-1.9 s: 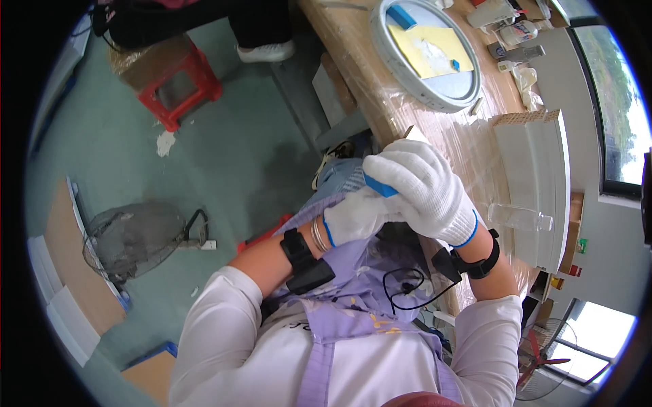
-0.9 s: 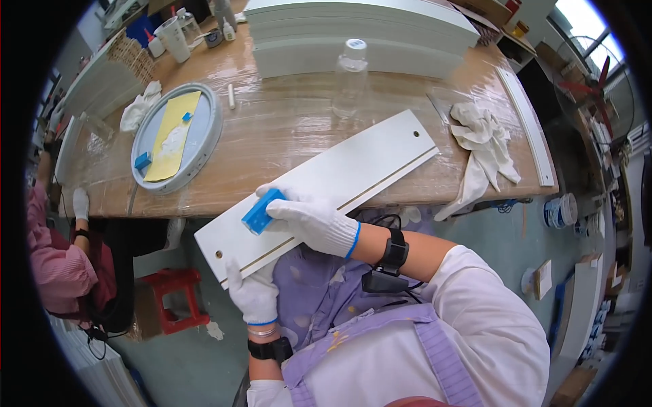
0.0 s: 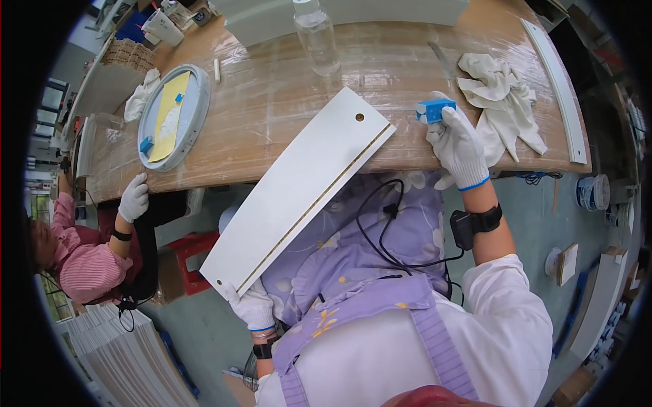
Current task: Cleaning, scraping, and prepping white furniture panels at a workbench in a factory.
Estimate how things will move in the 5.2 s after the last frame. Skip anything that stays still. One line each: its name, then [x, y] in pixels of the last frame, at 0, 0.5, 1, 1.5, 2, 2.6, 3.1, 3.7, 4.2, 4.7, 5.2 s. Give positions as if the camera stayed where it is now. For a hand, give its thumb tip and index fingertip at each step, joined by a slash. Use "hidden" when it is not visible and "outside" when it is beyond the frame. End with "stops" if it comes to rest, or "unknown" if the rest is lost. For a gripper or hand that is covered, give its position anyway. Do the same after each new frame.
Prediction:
white grooved furniture panel: [293, 191] [296, 192] [299, 190] [298, 191] [300, 190] [303, 194] [306, 202] [308, 203] [307, 201] [306, 199] [294, 203]
blue applicator block: [436, 111] [430, 114] [418, 121] [419, 120] [418, 121] [394, 83] [343, 78] [343, 75] [340, 80] [357, 65] [402, 130]
left hand: [225, 287]/[225, 267] [224, 285]/[235, 268] stops
right hand: [447, 109]/[434, 96] [441, 111]/[428, 95] [422, 129]/[420, 97] [421, 129]/[421, 97] [422, 129]/[421, 98] [399, 85]/[400, 58] [351, 77]/[331, 57] [351, 77]/[325, 62] [352, 83]/[322, 66] [363, 67]/[348, 43] [414, 120]/[391, 115]

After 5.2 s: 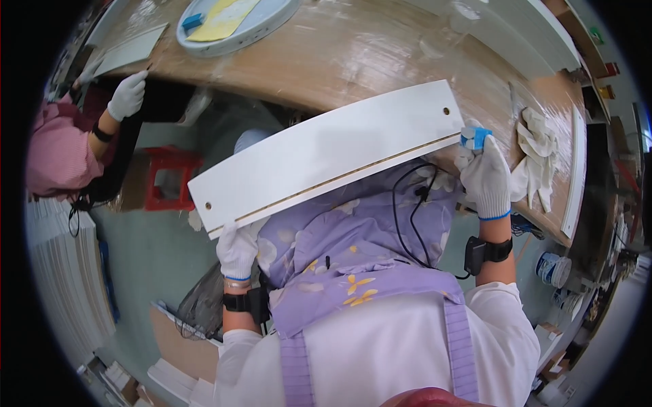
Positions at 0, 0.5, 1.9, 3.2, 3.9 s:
white grooved furniture panel: [331, 152] [324, 154] [314, 159] [349, 156] [342, 165]
blue applicator block: [476, 138] [430, 165] [423, 151] [474, 103] [470, 84]
left hand: [232, 222]/[234, 195] [240, 222]/[232, 212] [214, 246]/[212, 223] [213, 212]/[231, 201] [211, 214]/[228, 203]
right hand: [491, 137]/[472, 121] [447, 157]/[416, 148] [439, 149]/[405, 127] [489, 104]/[474, 97] [476, 89]/[480, 66]

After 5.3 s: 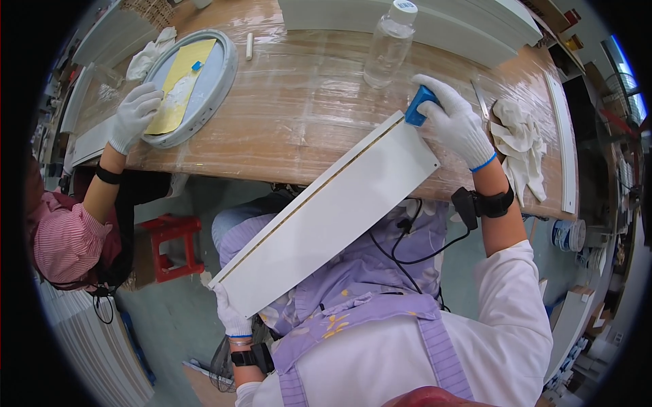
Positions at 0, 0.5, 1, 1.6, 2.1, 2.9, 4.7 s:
blue applicator block: [421, 105] [421, 102] [417, 97] [420, 104] [419, 106] [418, 103] [463, 162]
right hand: [424, 107]/[419, 81] [425, 104]/[420, 78] [423, 96]/[422, 72] [426, 107]/[423, 80] [425, 108]/[422, 82] [423, 104]/[422, 78] [468, 167]/[478, 143]

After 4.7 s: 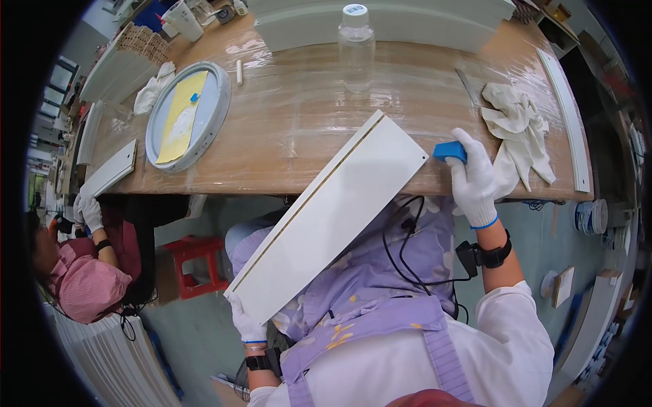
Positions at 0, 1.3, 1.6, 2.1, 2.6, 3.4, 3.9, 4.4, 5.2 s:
white grooved furniture panel: [324, 216] [249, 292] [232, 307] [232, 305] [239, 317] [252, 296] [208, 269] [264, 293] [296, 245]
blue applicator block: [450, 153] [195, 261] [177, 291] [173, 296] [201, 346] [209, 354] [218, 357] [207, 352] [211, 197]
left hand: [230, 298]/[241, 283] [205, 322]/[232, 288] [213, 330]/[226, 298] [212, 329]/[229, 294] [195, 325]/[217, 288] [250, 303]/[217, 297] [250, 299]/[212, 297] [255, 300]/[227, 290] [216, 304]/[236, 282]
right hand: [457, 157]/[462, 130] [185, 269]/[171, 240] [174, 295]/[160, 282] [173, 298]/[158, 294] [204, 337]/[184, 344] [216, 349]/[197, 355] [225, 349]/[203, 355] [218, 348]/[196, 355] [217, 209]/[204, 190]

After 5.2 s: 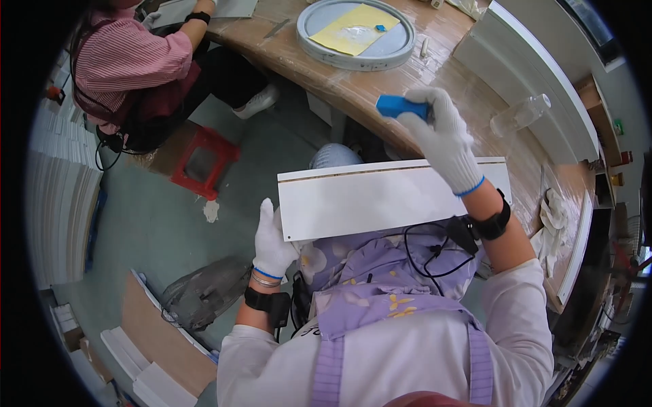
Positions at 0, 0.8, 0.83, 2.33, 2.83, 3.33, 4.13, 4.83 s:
white grooved furniture panel: [397, 198] [378, 190] [376, 189] [541, 195] [580, 238] [530, 231] hidden [629, 284]
blue applicator block: [402, 108] [378, 49] stops
left hand: [263, 199]/[303, 192] [281, 197]/[290, 185] [280, 198]/[287, 184] [542, 249]/[543, 224] [536, 248]/[535, 224] [576, 200]/[571, 204] [526, 206]/[523, 213] [465, 168]/[462, 176]
right hand: [402, 120]/[403, 98] [428, 241]/[418, 247] [430, 248]/[420, 252] [578, 252]/[577, 233] [581, 264]/[586, 254] [526, 304]/[523, 288] [569, 322]/[568, 315] [574, 294]/[572, 289]

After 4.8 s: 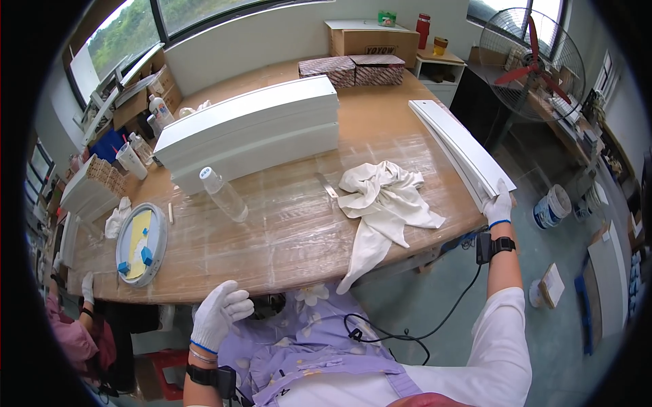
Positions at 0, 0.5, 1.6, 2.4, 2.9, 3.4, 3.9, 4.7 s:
white grooved furniture panel: [468, 146] [468, 160] [437, 138] [431, 137] [396, 142] stops
left hand: [221, 286]/[233, 287] [219, 287]/[232, 289] [214, 302]/[227, 301] [209, 305]/[224, 305] [210, 307]/[222, 303] [205, 291]/[215, 289] [184, 268]/[187, 262] [197, 263]/[202, 258]
right hand: [501, 179]/[496, 176] [483, 210]/[487, 202] [479, 197]/[487, 188] [481, 196]/[488, 185] [477, 193]/[485, 189] [472, 183]/[480, 181] [353, 89]/[364, 75] [316, 102]/[329, 90]

